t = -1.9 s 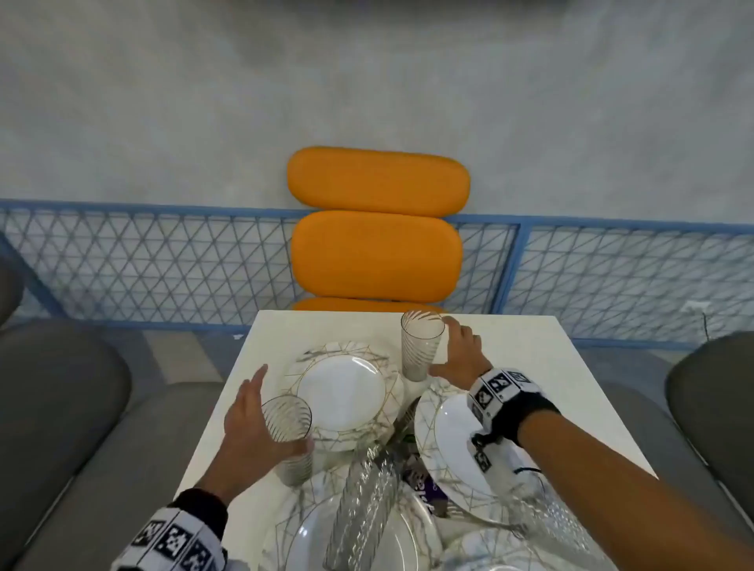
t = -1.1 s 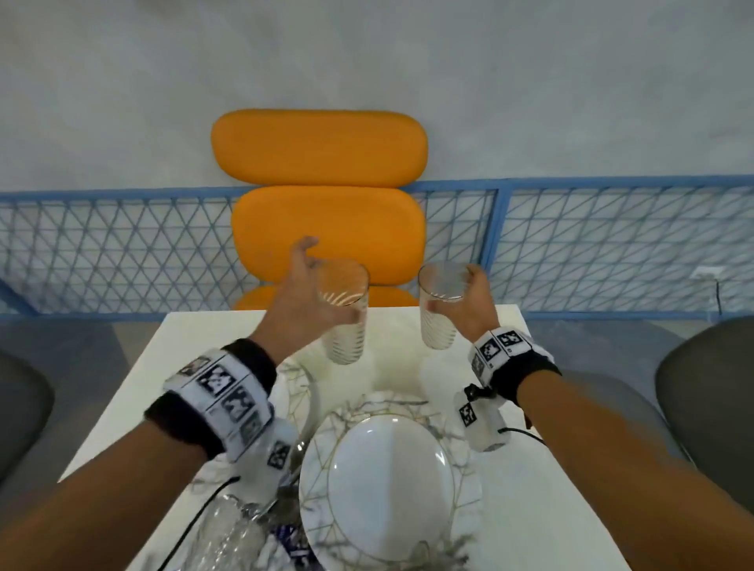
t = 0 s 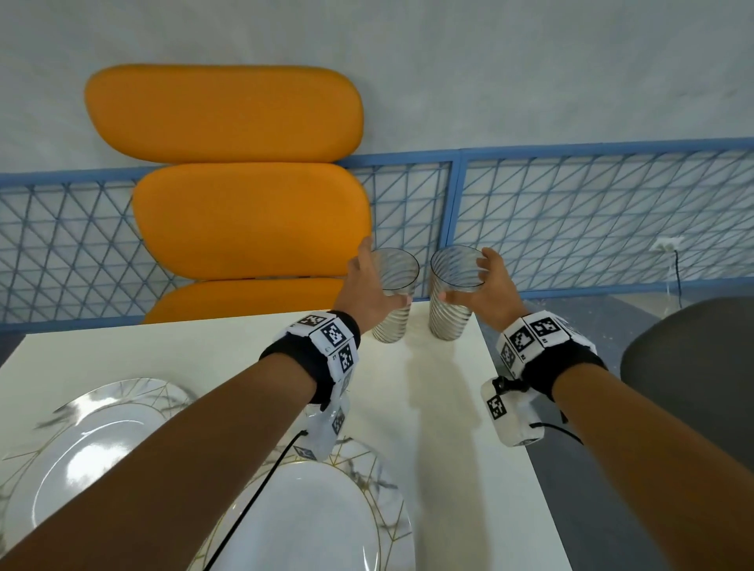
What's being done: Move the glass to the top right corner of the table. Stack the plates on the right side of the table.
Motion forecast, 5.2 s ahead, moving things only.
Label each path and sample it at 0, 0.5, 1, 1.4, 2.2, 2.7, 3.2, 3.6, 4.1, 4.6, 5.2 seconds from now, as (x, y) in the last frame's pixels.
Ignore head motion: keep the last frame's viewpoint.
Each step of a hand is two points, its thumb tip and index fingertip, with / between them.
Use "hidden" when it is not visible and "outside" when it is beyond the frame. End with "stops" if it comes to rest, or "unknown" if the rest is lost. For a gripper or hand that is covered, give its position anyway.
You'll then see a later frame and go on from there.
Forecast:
ribbed clear glass: outside outside outside outside (388, 358) (402, 339) stops
ribbed clear glass: outside outside outside outside (477, 353) (471, 336) (471, 342) stops
white marbled gold-lined plate: (300, 530) (300, 530) (300, 530) (300, 530) (300, 530) (300, 530) (300, 530) (300, 553) (295, 545) outside outside
left hand: (413, 299)/(371, 236) (311, 378)/(299, 336) outside outside (409, 383)/(363, 334) (424, 370)/(377, 321) (385, 391)/(338, 340) (122, 568)/(141, 554) outside outside outside
right hand: (440, 297)/(482, 251) (382, 395)/(426, 320) outside outside (460, 369)/(502, 325) (453, 354)/(493, 311) (457, 380)/(511, 336) (374, 562)/(408, 519) (394, 553)/(400, 534) outside outside

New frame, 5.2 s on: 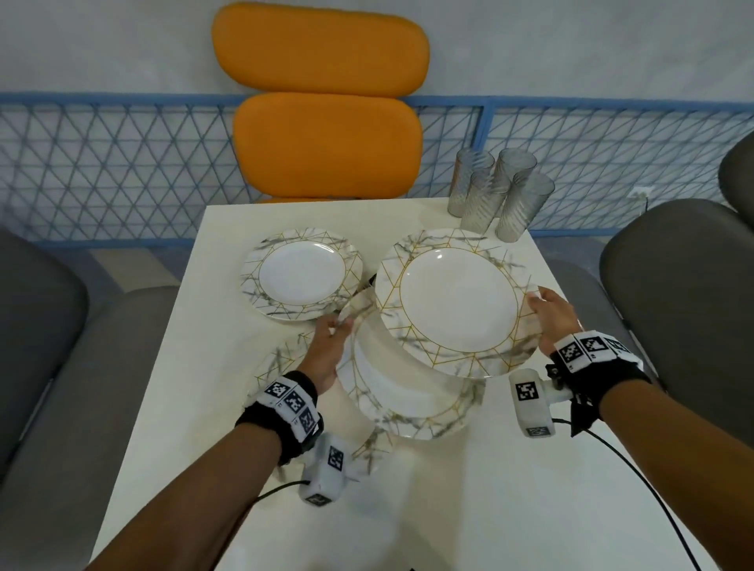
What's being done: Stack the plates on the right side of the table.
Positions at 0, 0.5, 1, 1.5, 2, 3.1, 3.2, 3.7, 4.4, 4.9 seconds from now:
white marbled gold-lined plate: (458, 300) (359, 327) (352, 335) (372, 320) (352, 320) (376, 262) (370, 263) (382, 272) (512, 278) (514, 285)
white marbled gold-lined plate: (406, 374) (363, 343) (358, 342) (377, 328) (359, 329) (386, 279) (380, 280) (384, 287) (497, 295) (498, 302)
white marbled gold-lined plate: (318, 406) (318, 406) (326, 426) (318, 382) (352, 330) (381, 276) (375, 277) (382, 283) (506, 290) (508, 296)
white marbled gold-lined plate: (302, 272) (302, 272) (302, 272) (302, 272) (302, 272) (296, 264) (307, 267) (382, 287) (504, 293) (507, 299)
left hand: (351, 318)/(346, 320) (270, 312)/(293, 314) (260, 333)/(263, 351) (253, 330)/(259, 336) (260, 314)/(272, 313) (269, 282)/(274, 279) (272, 283)/(281, 279) (307, 285)/(326, 281) (460, 285)/(456, 295) (470, 288)/(457, 297)
right hand: (529, 293)/(527, 287) (416, 316)/(410, 304) (400, 301)/(405, 293) (424, 299)/(427, 288) (402, 294)/(410, 275) (415, 265)/(421, 253) (410, 263)/(416, 254) (423, 280)/(424, 267) (545, 279)/(547, 274) (559, 287)/(572, 286)

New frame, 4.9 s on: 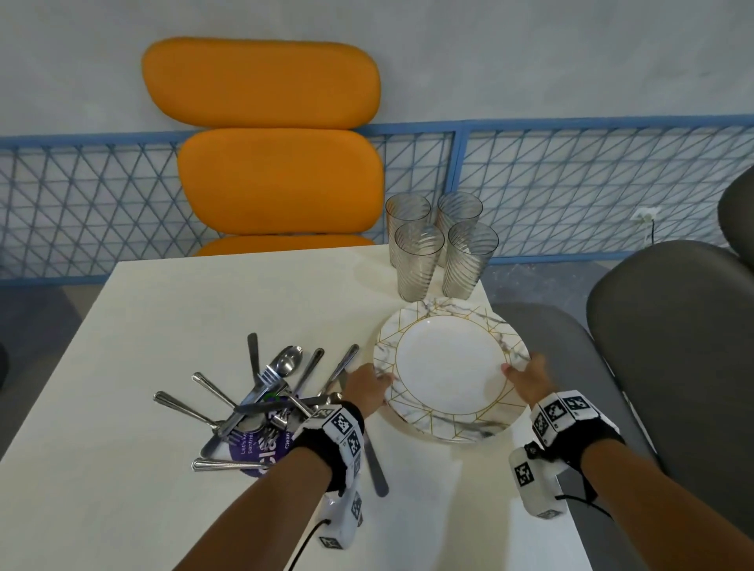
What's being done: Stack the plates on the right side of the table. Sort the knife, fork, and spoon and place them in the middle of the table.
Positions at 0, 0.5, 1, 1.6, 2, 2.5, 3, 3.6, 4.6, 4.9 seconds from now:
steel table knife: (238, 418) (238, 418) (238, 418) (229, 410) (217, 404) (162, 371) (175, 395) (184, 404) (184, 392) (179, 393)
steel table knife: (286, 404) (286, 404) (285, 402) (276, 402) (249, 374) (258, 406) (254, 417) (251, 436) (220, 370) (223, 393)
left hand: (392, 371)/(381, 378) (372, 383)/(366, 375) (218, 456)/(238, 449) (206, 452)/(225, 437) (222, 407)/(227, 372) (156, 391)/(180, 386) (168, 400)/(188, 403) (177, 413)/(193, 416) (174, 401)/(194, 407) (176, 398)/(189, 415)
right hand: (507, 367)/(526, 362) (498, 363)/(528, 355) (311, 407)/(301, 397) (256, 406)/(255, 401) (200, 370)/(204, 362) (266, 364)/(252, 363) (260, 390)/(248, 384) (257, 403)/(246, 412) (191, 353)/(193, 349) (211, 362)/(204, 374)

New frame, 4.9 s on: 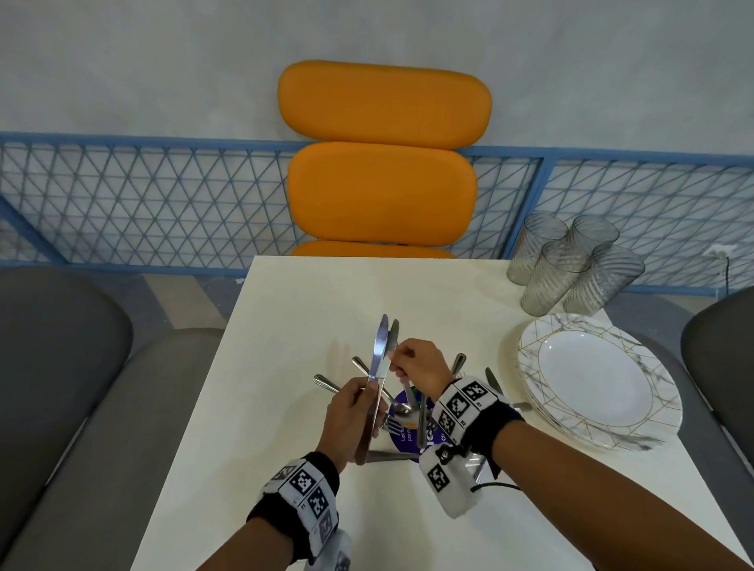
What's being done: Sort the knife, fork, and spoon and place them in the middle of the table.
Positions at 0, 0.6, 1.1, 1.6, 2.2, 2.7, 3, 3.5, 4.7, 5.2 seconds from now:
steel table knife: (373, 377) (350, 390) (334, 390) (332, 395) (364, 411) (377, 430) (373, 433) (394, 441) (441, 430) (461, 418)
steel table knife: (381, 383) (349, 392) (333, 393) (331, 398) (363, 417) (377, 436) (373, 440) (395, 447) (443, 435) (463, 422)
steel table knife: hidden (403, 372) (379, 362) (398, 335) (428, 343) (378, 428) (375, 428) (392, 437) (437, 427) (458, 416)
steel table knife: (495, 384) (495, 384) (495, 384) (495, 384) (495, 384) (495, 384) (495, 384) (486, 399) (469, 384) (444, 398)
left hand: (375, 381)/(382, 398) (355, 379)/(367, 387) (343, 388)/(348, 398) (334, 390)/(350, 394) (365, 400)/(380, 407) (381, 411)/(407, 424) (385, 423)/(392, 433) (396, 432)/(408, 439) (444, 428)/(456, 430) (457, 415)/(472, 414)
right hand: (391, 352)/(392, 362) (390, 343)/(392, 356) (394, 375)/(400, 375) (399, 338)/(393, 335) (424, 347)/(426, 347) (393, 434)/(377, 421) (428, 432)/(416, 423) (521, 462)/(529, 445) (504, 424)/(502, 419) (474, 431)/(470, 419)

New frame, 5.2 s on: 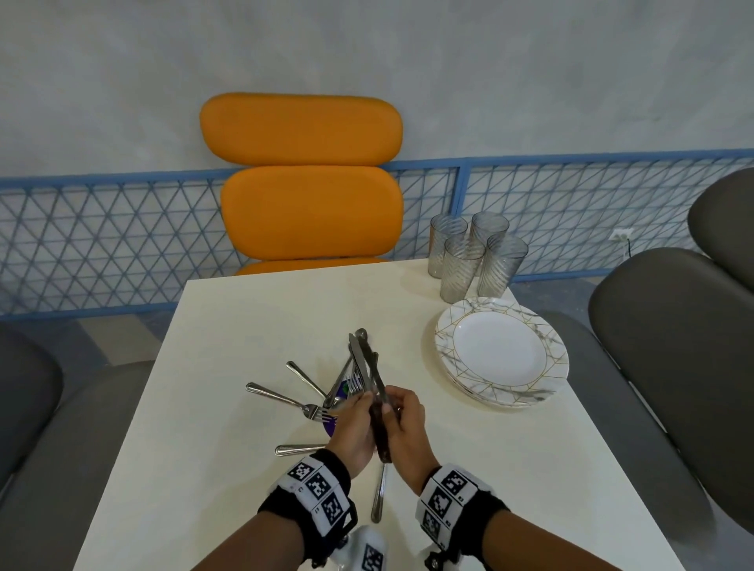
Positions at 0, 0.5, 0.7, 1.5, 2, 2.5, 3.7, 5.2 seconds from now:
steel table knife: (372, 394) (379, 380) (386, 385) (419, 360) (420, 342) (421, 341) (400, 360) (400, 360)
steel table knife: (372, 397) (379, 382) (386, 387) (419, 360) (420, 342) (421, 341) (400, 360) (400, 360)
steel table knife: (372, 394) (379, 380) (386, 385) (419, 360) (420, 342) (421, 341) (400, 360) (400, 360)
steel table knife: (378, 389) (380, 381) (386, 386) (418, 363) (419, 345) (421, 343) (400, 360) (400, 360)
steel spoon: (345, 367) (345, 367) (345, 367) (345, 367) (345, 367) (345, 367) (350, 359) (270, 390)
steel spoon: (381, 489) (381, 489) (381, 489) (381, 489) (381, 489) (381, 489) (385, 457) (277, 390)
left hand: (372, 394)/(388, 393) (383, 385)/(395, 382) (387, 383)/(396, 381) (423, 370)/(428, 384) (425, 365)/(414, 370) (426, 364)/(415, 363) (343, 369)/(345, 375) (283, 392)/(282, 406)
right hand: (385, 404)/(379, 394) (387, 406)/(381, 387) (392, 402)/(402, 400) (417, 392)/(419, 405) (426, 384)/(429, 391) (428, 377)/(424, 376) (403, 397)/(397, 402) (349, 386)/(353, 396)

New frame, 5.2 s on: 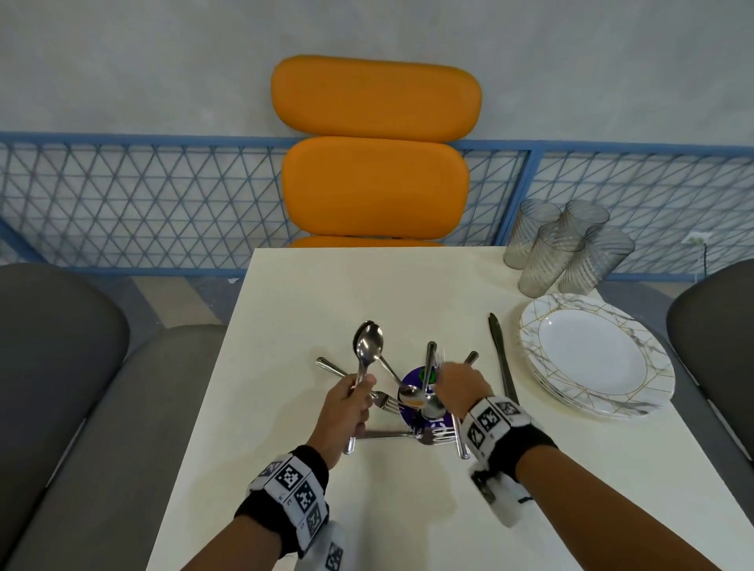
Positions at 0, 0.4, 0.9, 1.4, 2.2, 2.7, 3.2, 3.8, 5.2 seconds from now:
steel spoon: (362, 371) (367, 371) (360, 372) (361, 353) (328, 364) (331, 366) (372, 380) (384, 381) (417, 383)
steel spoon: (364, 371) (367, 373) (360, 375) (363, 356) (323, 365) (329, 367) (372, 382) (385, 385) (429, 385)
steel spoon: (451, 380) (452, 380) (443, 375) (421, 405) (330, 364) (332, 366) (374, 380) (385, 381) (425, 383)
steel spoon: (394, 376) (394, 376) (394, 376) (394, 376) (373, 361) (388, 352) (376, 380) (387, 382) (431, 381)
left hand: (374, 374)/(374, 389) (366, 371)/(378, 392) (363, 378)/(377, 392) (360, 364)/(374, 374) (335, 368)/(338, 387) (329, 369)/(347, 377) (369, 370)/(390, 386) (383, 365)/(404, 383) (421, 380)/(438, 390)
right hand: (435, 374)/(438, 385) (441, 409)/(455, 418) (413, 408)/(429, 411) (453, 373)/(464, 380) (394, 380)/(412, 387) (420, 332)/(428, 345) (386, 319)/(389, 322) (405, 325)/(406, 326) (456, 325)/(453, 327)

